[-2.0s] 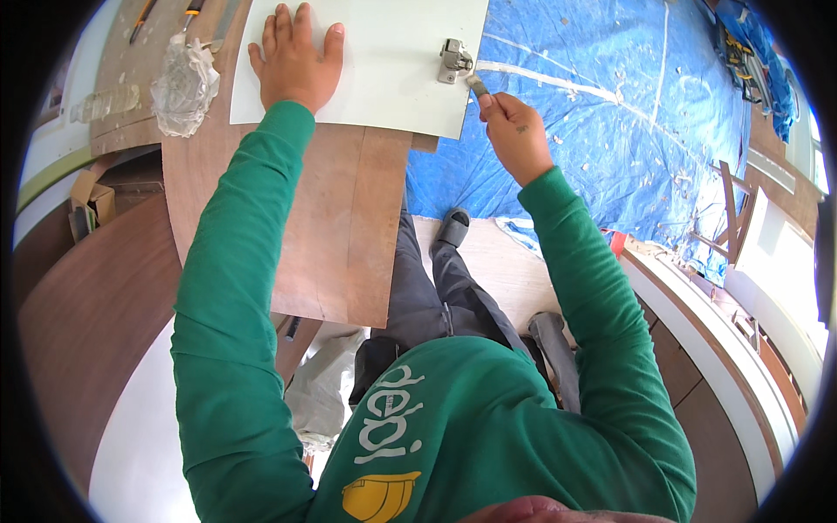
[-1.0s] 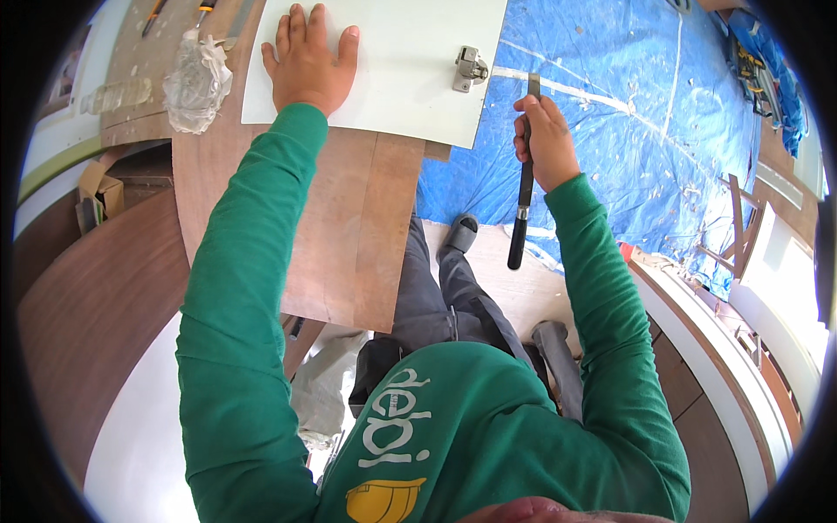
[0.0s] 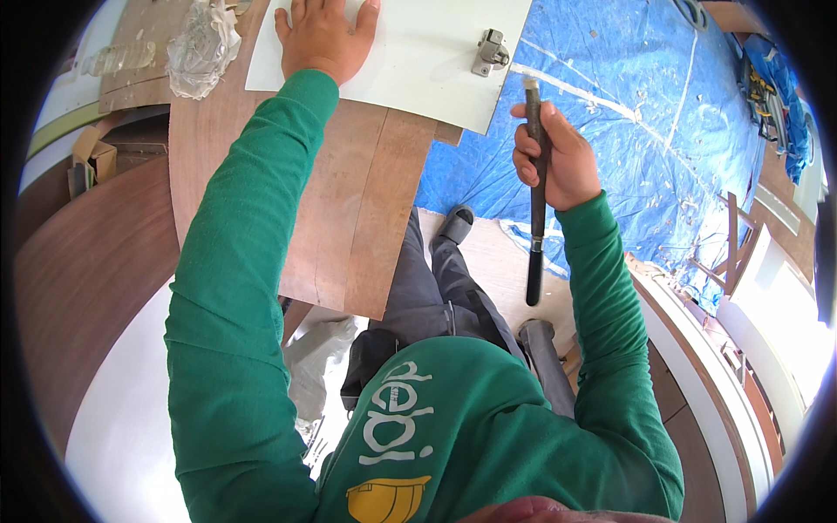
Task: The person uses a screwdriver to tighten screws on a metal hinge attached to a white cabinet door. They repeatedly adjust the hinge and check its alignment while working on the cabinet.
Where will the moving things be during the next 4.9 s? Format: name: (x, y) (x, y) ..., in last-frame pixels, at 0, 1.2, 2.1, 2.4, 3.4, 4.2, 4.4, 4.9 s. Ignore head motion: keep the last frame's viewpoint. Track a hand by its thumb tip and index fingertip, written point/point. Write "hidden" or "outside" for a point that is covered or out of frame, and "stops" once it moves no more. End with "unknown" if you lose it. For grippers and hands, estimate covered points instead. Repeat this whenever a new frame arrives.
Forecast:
long metal file with black handle: (538, 192) (529, 220) (523, 247) (533, 210) (523, 135) (518, 123) (521, 124) (522, 141)
right hand: (552, 102)/(515, 118) (553, 113)/(532, 150) (542, 172)/(520, 182) (543, 137)/(518, 139) (520, 130)/(503, 98) (516, 125)/(499, 89) (518, 119)/(505, 81) (507, 125)/(502, 95)

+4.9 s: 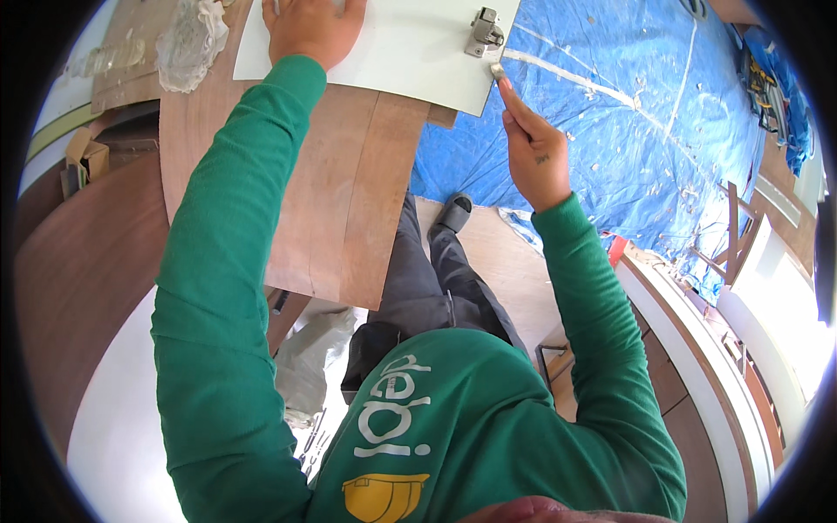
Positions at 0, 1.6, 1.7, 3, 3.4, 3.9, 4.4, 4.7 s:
long metal file with black handle: (521, 124) (547, 195) (551, 194) (520, 140) (522, 145) (522, 137) (524, 120) (522, 126)
right hand: (504, 108)/(500, 77) (561, 116)/(545, 103) (562, 116)/(545, 106) (518, 90)/(515, 119) (516, 93)/(513, 122) (516, 83)/(514, 114) stops

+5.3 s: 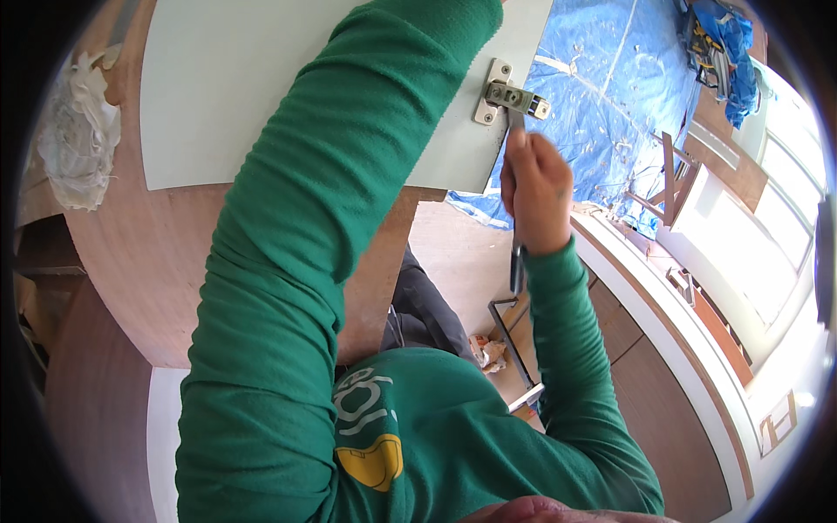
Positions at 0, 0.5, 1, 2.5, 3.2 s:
long metal file with black handle: (517, 195) (515, 209) (516, 194) (520, 194) (521, 226)
right hand: (517, 133)/(509, 168) (515, 141)/(509, 174) (513, 133)/(508, 168) (511, 138)/(507, 171) (518, 162)/(510, 193)

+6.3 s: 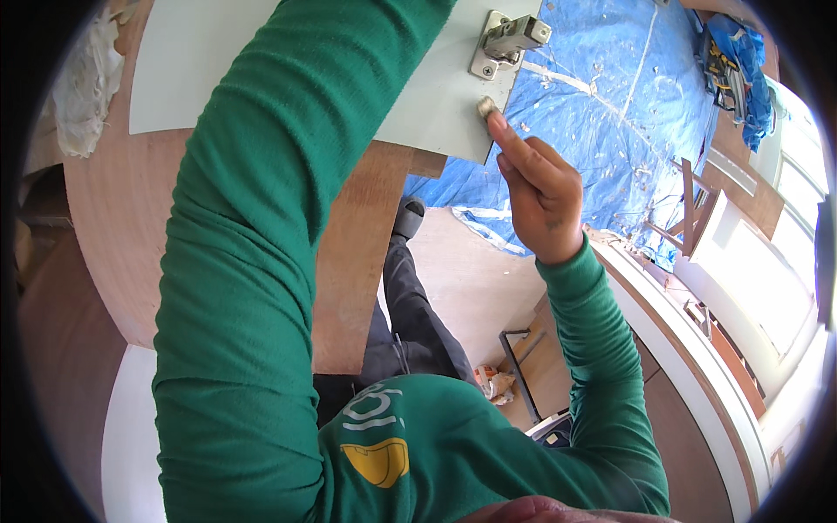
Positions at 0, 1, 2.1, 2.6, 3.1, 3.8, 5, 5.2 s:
long metal file with black handle: (521, 177) (527, 165) (534, 161) (527, 190) (534, 150) (523, 190) (522, 195) (519, 171)
right hand: (502, 167)/(489, 122) (510, 160)/(497, 116) (521, 143)/(510, 96) (515, 166)/(502, 121) (512, 146)/(504, 99) (511, 168)/(497, 125) stops

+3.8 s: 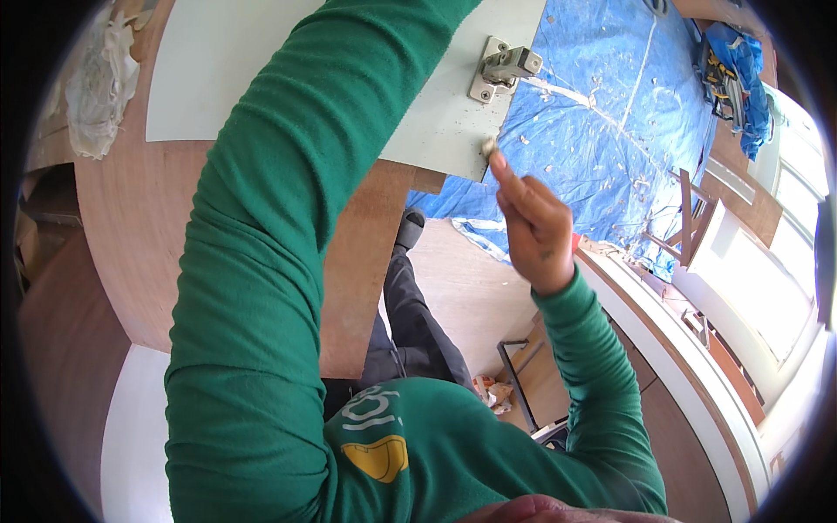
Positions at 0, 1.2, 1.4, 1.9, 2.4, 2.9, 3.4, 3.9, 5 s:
long metal file with black handle: (518, 207) (517, 211) (515, 189) (521, 169) (516, 219) (532, 203) (534, 218) (528, 287) (501, 358)
left hand: outside outside outside outside outside outside outside outside (536, 170)/(540, 95)
right hand: (507, 186)/(495, 145) (506, 188)/(490, 145) (506, 189)/(491, 143) (505, 169)/(492, 120) (502, 199)/(490, 153) (534, 155)/(531, 108) (564, 142)/(522, 125) (557, 219)/(529, 229) (508, 333)/(500, 326)

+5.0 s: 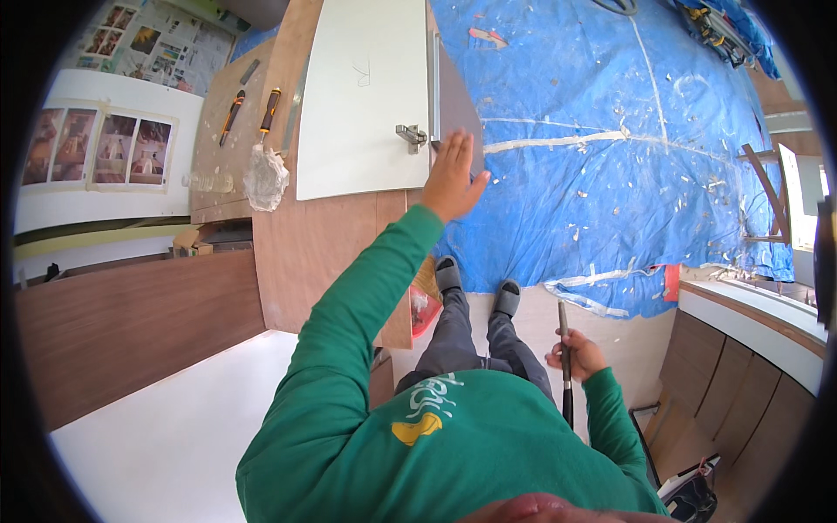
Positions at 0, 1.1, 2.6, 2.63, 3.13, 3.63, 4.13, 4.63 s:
long metal file with black handle: (566, 366) (595, 341) (571, 353) (573, 353) (586, 325) (500, 267) (510, 258) (545, 295)
left hand: (487, 177)/(466, 137) (575, 278)/(588, 234) (559, 237)/(561, 240) (550, 222)/(555, 225) (598, 250)/(603, 254) (471, 179)/(476, 178) (498, 196)/(506, 206) (534, 204)/(541, 211)
right hand: (566, 338)/(558, 334) (593, 328)/(578, 346) (562, 349)/(559, 361) (560, 352)/(559, 363) (576, 314)/(569, 326) (566, 345)/(571, 349) (554, 386)/(546, 392) (587, 329)/(585, 334)

